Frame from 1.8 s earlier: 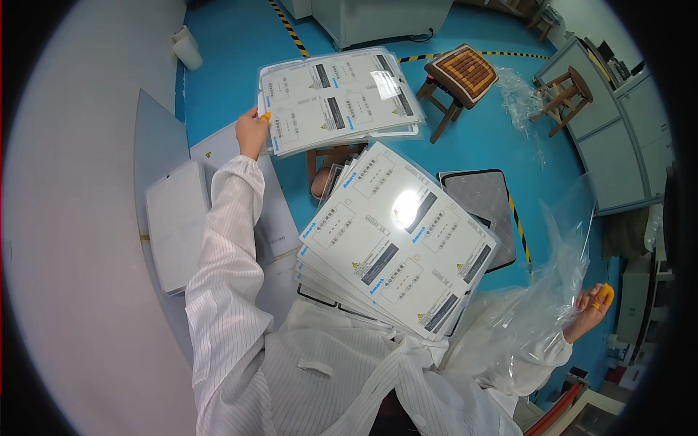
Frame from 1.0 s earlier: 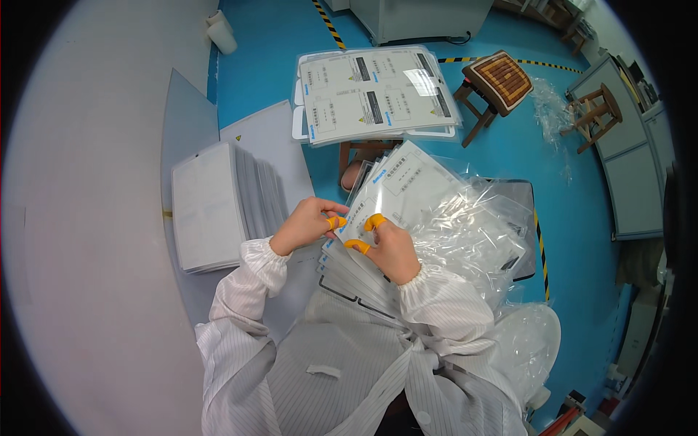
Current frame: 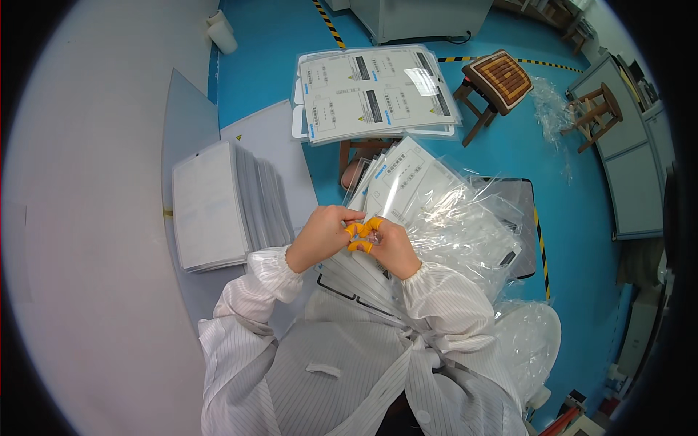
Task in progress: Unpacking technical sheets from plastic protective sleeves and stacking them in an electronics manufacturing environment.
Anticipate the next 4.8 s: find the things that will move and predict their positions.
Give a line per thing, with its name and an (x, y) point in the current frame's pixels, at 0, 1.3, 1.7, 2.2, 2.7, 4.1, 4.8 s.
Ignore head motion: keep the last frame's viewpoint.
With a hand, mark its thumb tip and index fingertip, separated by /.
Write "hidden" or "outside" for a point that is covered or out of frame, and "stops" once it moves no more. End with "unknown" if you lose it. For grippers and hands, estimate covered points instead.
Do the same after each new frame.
white printed label sheet: (428, 220) (414, 217) (410, 227) (419, 166) (371, 87) stops
white printed label sheet: hidden hidden hidden (441, 255) (441, 255) (441, 255) (398, 231)
bunch of clear plastic film: (464, 234) (481, 222) (481, 231) (552, 301) (554, 348) (512, 367) hidden
left hand: (353, 224)/(362, 214) (318, 230)/(326, 219) (349, 207)/(358, 196) (314, 140)/(319, 131) (298, 103)/(296, 95) (326, 196)/(331, 180) (323, 238)/(326, 231)
right hand: (360, 243)/(367, 230) (458, 206)/(454, 203) (455, 211)/(451, 209) (600, 328)/(598, 322) (590, 390)/(580, 393) (465, 370)/(470, 360) (379, 247)/(385, 217)

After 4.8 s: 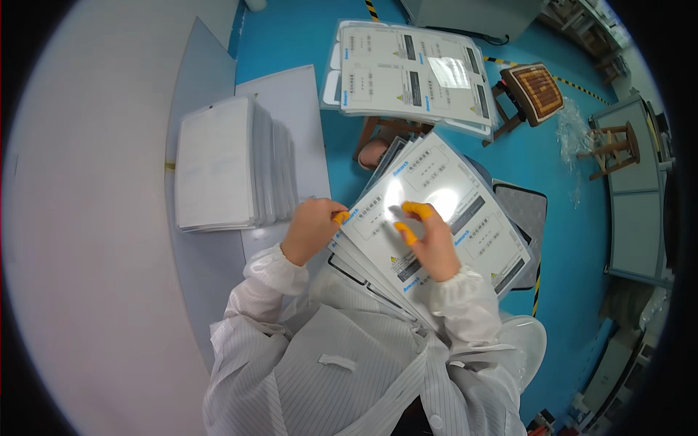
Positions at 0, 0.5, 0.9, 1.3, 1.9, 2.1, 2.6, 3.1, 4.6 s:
white printed label sheet: (436, 227) (439, 219) (440, 222) (441, 220) (439, 220) (446, 222) (447, 130) (414, 72) (414, 72)
white printed label sheet: hidden hidden hidden hidden hidden hidden (473, 250) (473, 250) (438, 228)
bunch of clear plastic film: hidden hidden hidden hidden (431, 208) (434, 203) (557, 249) (555, 289) (454, 263)
left hand: (340, 216)/(344, 209) (344, 215)/(346, 215) (346, 216)/(346, 216) (344, 215)/(348, 215) (342, 212)/(355, 203) (364, 199)/(378, 186) (336, 108)/(345, 95) (335, 75)/(334, 66) (348, 215)/(346, 217)
right hand: (401, 236)/(413, 205) (352, 232)/(379, 184) (359, 224)/(386, 184) (358, 231)/(369, 214) (478, 203)/(473, 200) (471, 204)/(465, 198) (581, 322)/(577, 320) (602, 359)/(597, 357) (354, 236)/(366, 224)

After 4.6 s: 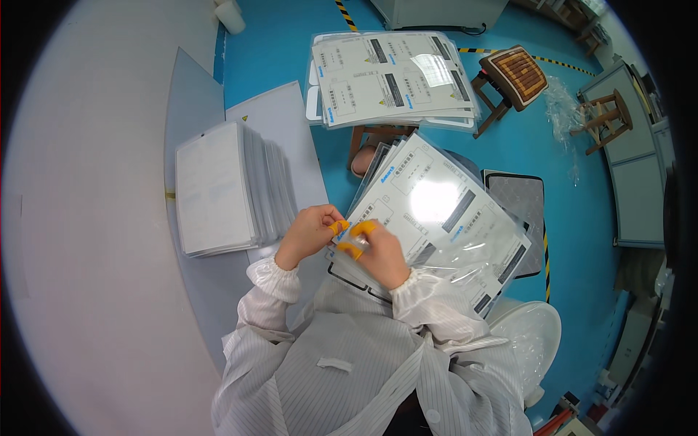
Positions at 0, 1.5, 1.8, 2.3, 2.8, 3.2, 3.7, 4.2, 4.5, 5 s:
white printed label sheet: (429, 227) (407, 74) (391, 74) (392, 77) (392, 77) (392, 77) (392, 77) (392, 77) (392, 77) hidden
white printed label sheet: hidden (429, 232) (429, 232) (429, 232) (430, 217) (432, 218) (431, 218) (438, 213) (419, 119) (396, 78)
bunch of clear plastic film: (453, 259) (572, 253) (566, 273) (488, 242) (470, 232) (471, 231) (469, 229) (481, 233) (566, 235) (548, 285)
left hand: (343, 224)/(342, 226) (319, 90)/(321, 81) (318, 84)/(317, 78) (339, 205)/(342, 198) (345, 214)/(350, 209) (347, 216)/(351, 212) (337, 224)/(349, 210) (369, 187)/(380, 178) (318, 113)/(324, 105) (316, 86)/(308, 78)
right hand: (351, 244)/(361, 231) (598, 316)/(596, 318) (616, 321)/(610, 322) (423, 252)/(418, 243) (357, 231)/(367, 219) (359, 226)/(372, 216) (423, 204)/(420, 199) (473, 208)/(470, 205) (599, 301)/(594, 304) (621, 329)/(611, 330)

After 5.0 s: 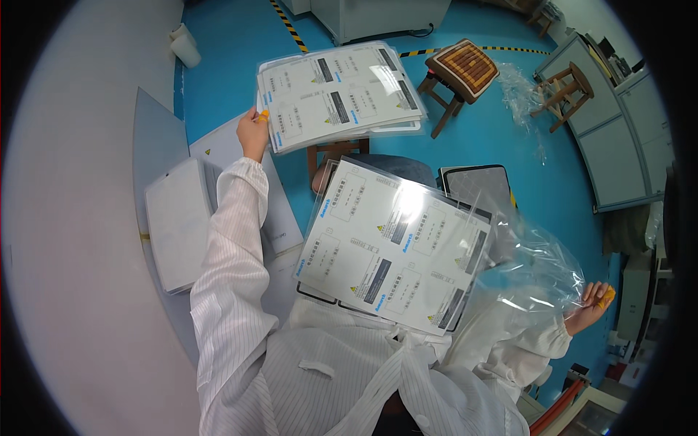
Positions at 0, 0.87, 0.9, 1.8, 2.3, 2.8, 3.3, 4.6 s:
white printed label sheet: (390, 245) (375, 228) (374, 228) (381, 229) (384, 228) (388, 230) (329, 96) (340, 93)
bunch of clear plastic film: (523, 267) (446, 232) (440, 233) (426, 240) (446, 240) (442, 239) (543, 233) (488, 323)
left hand: (263, 115)/(255, 108) (303, 237)/(306, 233) (305, 236)/(307, 232) (306, 238)/(308, 236) (301, 246)/(311, 228) (328, 216)/(338, 203) (250, 127)/(253, 117) (350, 223)/(360, 219)
right hand: (612, 293)/(602, 297) (343, 224)/(348, 217) (335, 231)/(341, 223) (318, 252)/(326, 241) (422, 204)/(410, 201) (409, 211)/(400, 216) (596, 292)/(592, 293) (452, 304)/(455, 297)

